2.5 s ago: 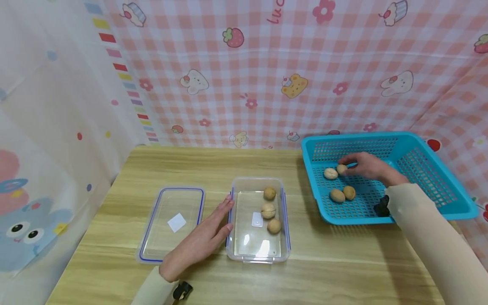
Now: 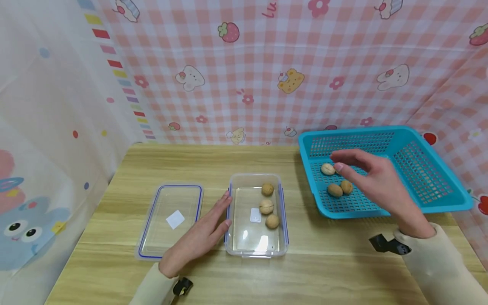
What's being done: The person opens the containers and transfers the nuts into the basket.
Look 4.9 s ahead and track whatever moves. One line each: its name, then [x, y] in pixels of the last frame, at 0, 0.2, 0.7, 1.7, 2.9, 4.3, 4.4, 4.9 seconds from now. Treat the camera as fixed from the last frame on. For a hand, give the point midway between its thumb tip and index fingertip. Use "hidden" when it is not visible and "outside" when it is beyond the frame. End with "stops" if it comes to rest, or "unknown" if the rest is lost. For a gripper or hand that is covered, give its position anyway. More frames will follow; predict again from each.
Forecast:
right hand: [329, 162] [320, 168] [297, 185] [265, 201] [256, 206] [256, 212] [255, 211] [258, 208]

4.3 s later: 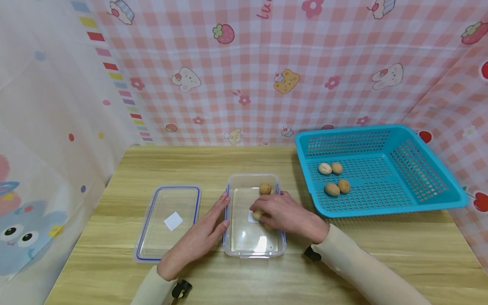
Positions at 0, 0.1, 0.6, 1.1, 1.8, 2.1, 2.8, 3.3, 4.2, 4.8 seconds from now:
pale ridged walnut: [258, 214] [259, 214] [260, 211] [265, 209] [287, 200] [303, 193] [335, 181] [351, 176] [361, 174] [360, 175]
right hand: [253, 212] [253, 212] [256, 209] [261, 207] [283, 199] [298, 193] [329, 182] [344, 175] [354, 172] [350, 171]

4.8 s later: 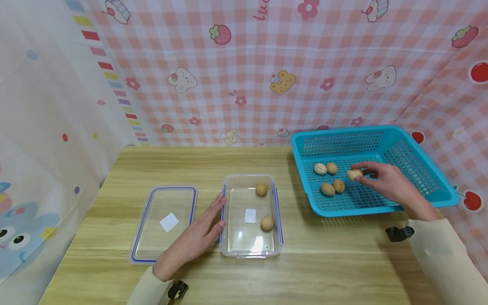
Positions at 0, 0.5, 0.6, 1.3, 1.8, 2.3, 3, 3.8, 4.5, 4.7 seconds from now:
pale ridged walnut: [355, 175] [354, 178] [353, 178] [350, 183] stops
right hand: [345, 171] [343, 174] [343, 174] [343, 179] [346, 174] [343, 171] [325, 176] [289, 192] [266, 211] [262, 215]

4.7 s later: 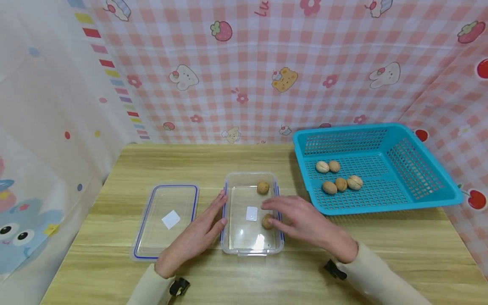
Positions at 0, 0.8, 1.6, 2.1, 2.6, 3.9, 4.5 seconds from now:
round tan walnut: [268, 221] [268, 221] [267, 228] [266, 229] [264, 225] [283, 204] [307, 194]
right hand: [263, 213] [257, 220] [259, 223] [260, 225] [258, 221] [276, 204] [301, 195]

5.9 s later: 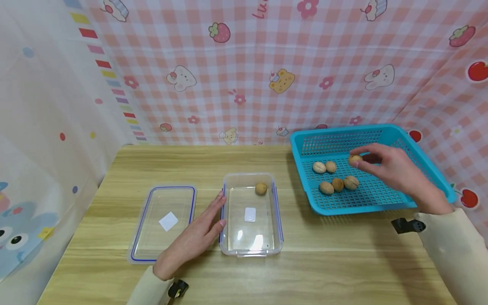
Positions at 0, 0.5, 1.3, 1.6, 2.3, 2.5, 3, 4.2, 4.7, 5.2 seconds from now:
round tan walnut: [355, 160] [354, 149] [346, 152] [344, 157] [341, 164] stops
right hand: [345, 159] [343, 148] [336, 150] [334, 155] [333, 162] [332, 163] [334, 160] [333, 145] [328, 149] [315, 157]

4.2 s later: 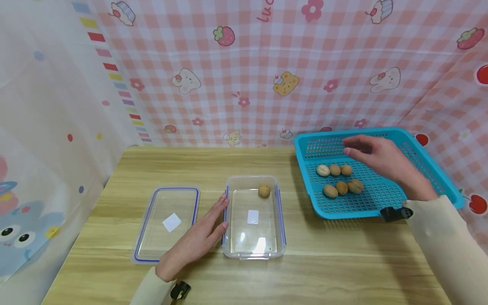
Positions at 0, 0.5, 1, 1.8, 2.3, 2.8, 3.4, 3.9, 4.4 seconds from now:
right hand: [338, 148] [332, 152] [319, 160] [280, 184] [261, 191] [254, 195] [251, 197] [253, 192] [247, 191]

